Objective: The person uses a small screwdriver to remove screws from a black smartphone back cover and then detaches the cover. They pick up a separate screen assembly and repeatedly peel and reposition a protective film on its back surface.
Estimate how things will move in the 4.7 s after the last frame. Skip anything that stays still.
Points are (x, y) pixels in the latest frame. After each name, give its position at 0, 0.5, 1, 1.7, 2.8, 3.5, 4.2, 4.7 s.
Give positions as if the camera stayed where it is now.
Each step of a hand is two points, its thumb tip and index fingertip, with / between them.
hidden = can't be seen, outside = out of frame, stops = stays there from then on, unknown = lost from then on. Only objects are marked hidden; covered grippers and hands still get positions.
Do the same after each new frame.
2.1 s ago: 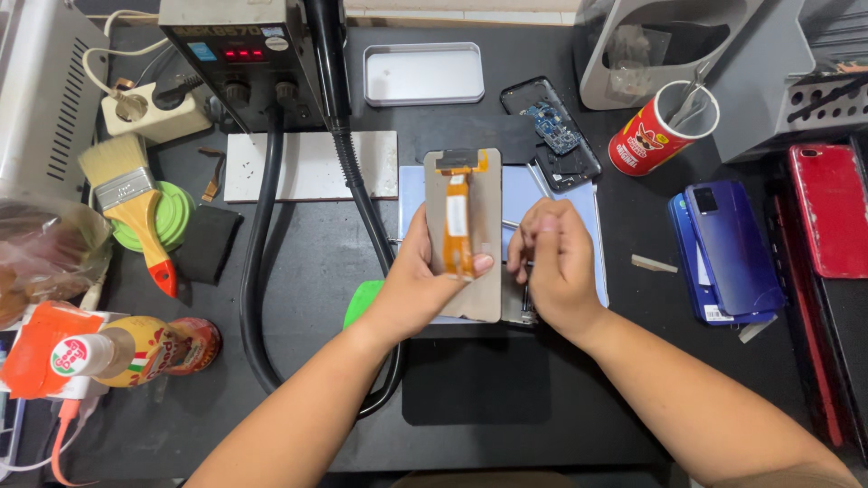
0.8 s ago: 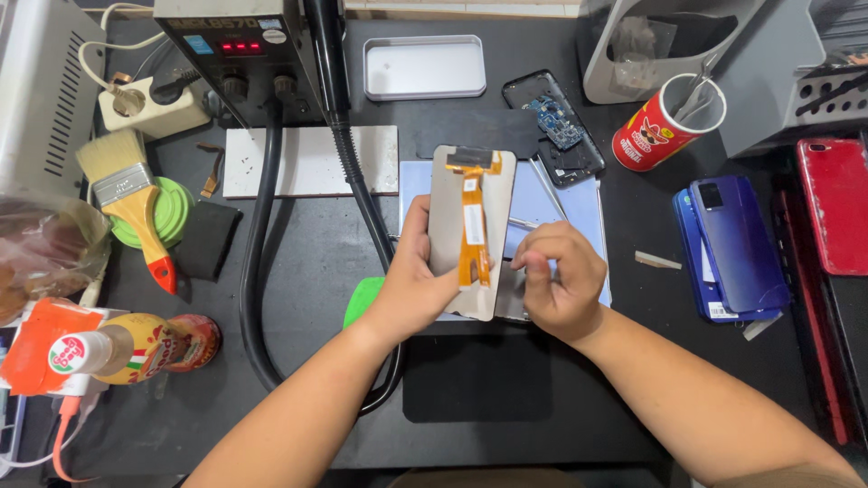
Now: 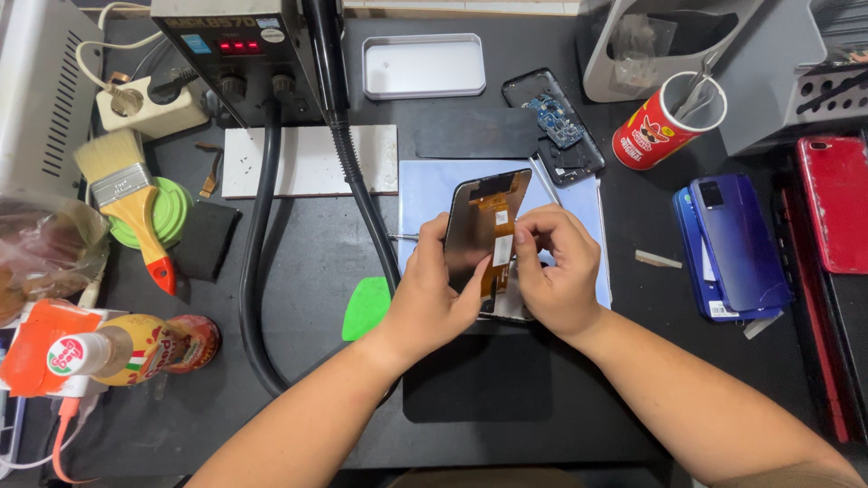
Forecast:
phone screen assembly with orange flex cable: (483, 241) (469, 233) (481, 249) (499, 264) (496, 260) (530, 248) (510, 245) (517, 243)
left hand: (489, 262)/(463, 221) (493, 263)/(460, 210) (483, 275)/(474, 225) (492, 283)/(490, 248) (452, 225)/(457, 218) (464, 244)/(463, 228) (467, 233)/(477, 241) (468, 236)/(480, 240)
right hand: (515, 228)/(520, 229) (519, 245)/(521, 261) (511, 276)/(517, 281) (511, 277)/(508, 262) (522, 265)/(508, 254) (562, 253)/(529, 236) (541, 245)/(515, 233) (543, 242)/(518, 226)

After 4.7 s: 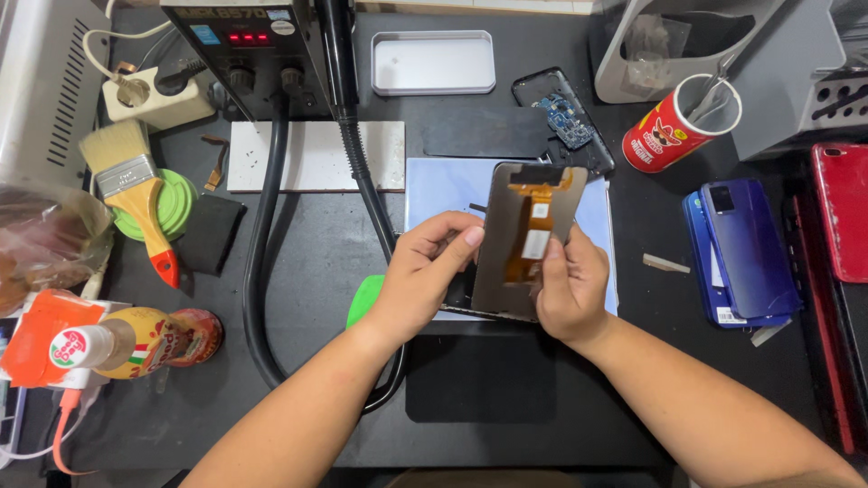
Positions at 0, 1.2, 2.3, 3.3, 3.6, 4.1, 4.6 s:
phone screen assembly with orange flex cable: (525, 243) (519, 244) (525, 244) (557, 223) (549, 230) (556, 221) (575, 196)
left hand: (475, 234)/(487, 238) (470, 225)/(482, 232) (463, 230)/(469, 239) (502, 263)/(518, 248) (499, 256)/(510, 257) (497, 256)/(511, 249) (492, 244)/(507, 247)
right hand: (551, 242)/(526, 225) (545, 244)/(521, 231) (552, 242)/(523, 222) (589, 227)/(562, 203) (579, 236)/(550, 213) (583, 229)/(558, 205) (604, 208)/(577, 188)

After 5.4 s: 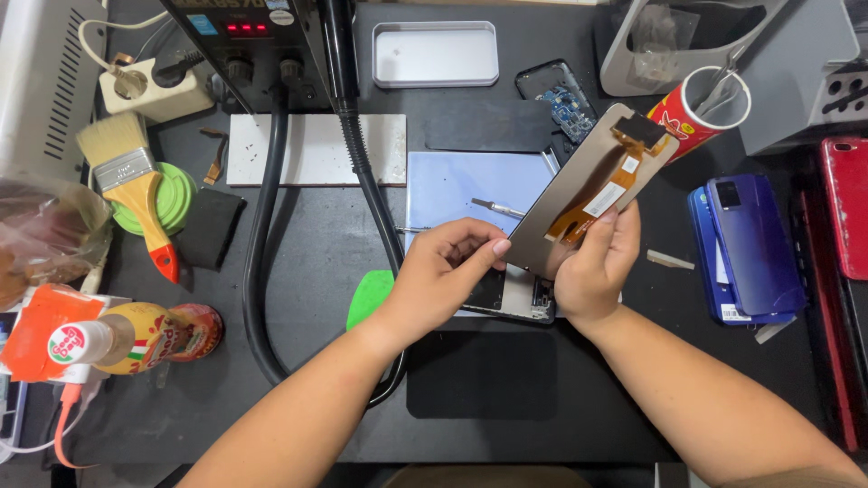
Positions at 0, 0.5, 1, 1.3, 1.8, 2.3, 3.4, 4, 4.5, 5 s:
phone screen assembly with orange flex cable: (586, 194) (592, 190) (589, 194) (596, 191) (595, 187) (600, 197) (607, 194) (594, 195) (515, 243) (491, 252)
left hand: (504, 248)/(511, 242) (504, 248)/(509, 242) (502, 246)/(507, 243) (500, 249)/(510, 238) (499, 248)/(507, 228) (499, 245)/(494, 239) (497, 243)/(471, 262) (503, 249)/(502, 245) (470, 228)/(475, 221) (436, 209)/(447, 218)
right hand: (613, 205)/(589, 187) (614, 204)/(591, 187) (611, 209)/(592, 185) (614, 207)/(600, 182) (614, 206)/(599, 184) (609, 221)/(605, 192) (622, 217)/(615, 188) (608, 216)/(595, 186) (538, 246)/(521, 220) (513, 252)/(494, 226)

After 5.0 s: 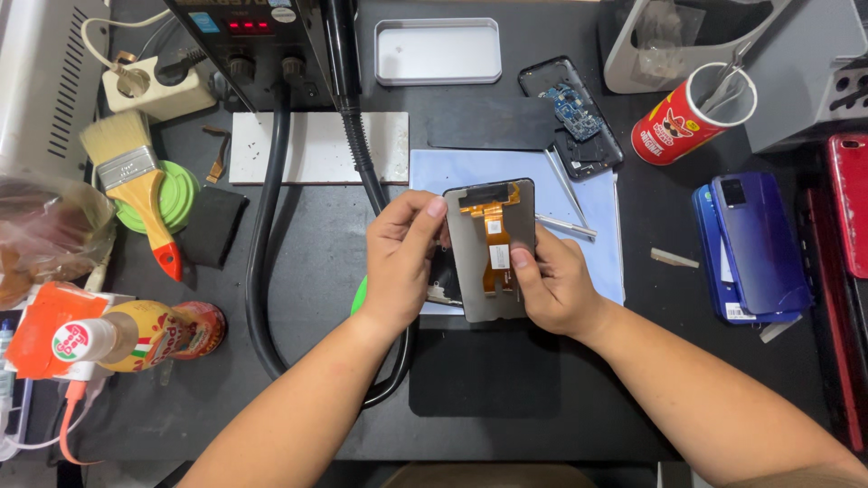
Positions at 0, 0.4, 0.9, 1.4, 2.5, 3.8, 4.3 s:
left hand: (438, 207)/(450, 216) (438, 204)/(451, 216) (446, 208)/(457, 209) (444, 200)/(457, 206) (441, 195)/(452, 217) (489, 236)/(508, 225) (490, 233)/(513, 228)
right hand: (516, 250)/(496, 225) (517, 252)/(498, 229) (518, 243)/(504, 222) (516, 245)/(506, 230) (509, 247)/(499, 233) (552, 226)/(536, 226) (554, 232)/(537, 241)

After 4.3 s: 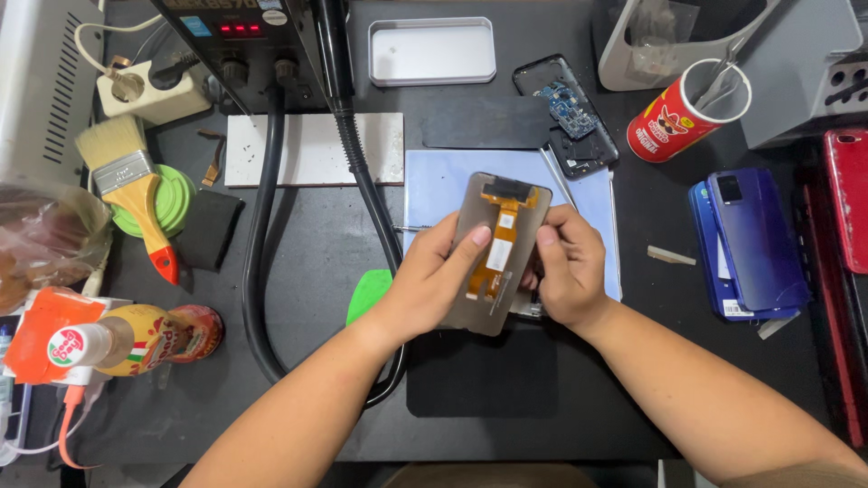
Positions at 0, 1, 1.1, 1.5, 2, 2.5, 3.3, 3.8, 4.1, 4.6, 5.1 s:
left hand: (484, 232)/(507, 228) (483, 229)/(499, 218) (487, 232)/(501, 221) (485, 229)/(497, 216) (491, 236)/(498, 219) (489, 236)/(490, 223) (478, 227)/(489, 215) (471, 221)/(492, 211) (481, 228)/(496, 215) (489, 241)/(504, 223) (490, 245)/(503, 224)
right hand: (548, 231)/(532, 240) (542, 212)/(522, 231) (544, 209)/(523, 233) (536, 216)/(520, 234) (542, 215)/(523, 238) (536, 214)/(536, 210) (547, 221)/(541, 240) (527, 221)/(530, 193) (532, 219)/(539, 207) (539, 225)/(547, 219) (536, 227)/(546, 221)

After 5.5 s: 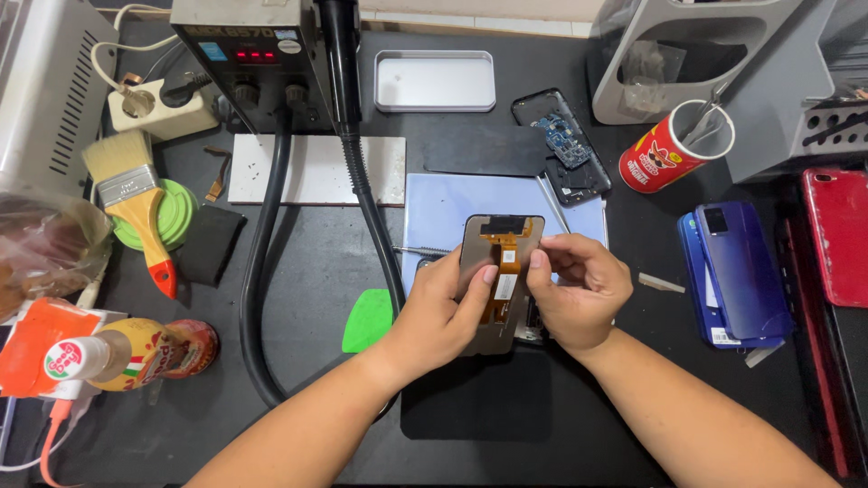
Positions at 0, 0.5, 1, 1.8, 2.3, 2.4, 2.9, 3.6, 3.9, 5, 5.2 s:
right hand: (535, 254)/(542, 245) (533, 254)/(543, 242) (530, 257)/(541, 244) (531, 258)/(538, 247) (530, 256)/(538, 244) (529, 256)/(536, 247) (530, 258)/(540, 244) (526, 256)/(535, 245) (526, 257)/(535, 242) (536, 245)/(520, 246) (536, 242)/(518, 251)

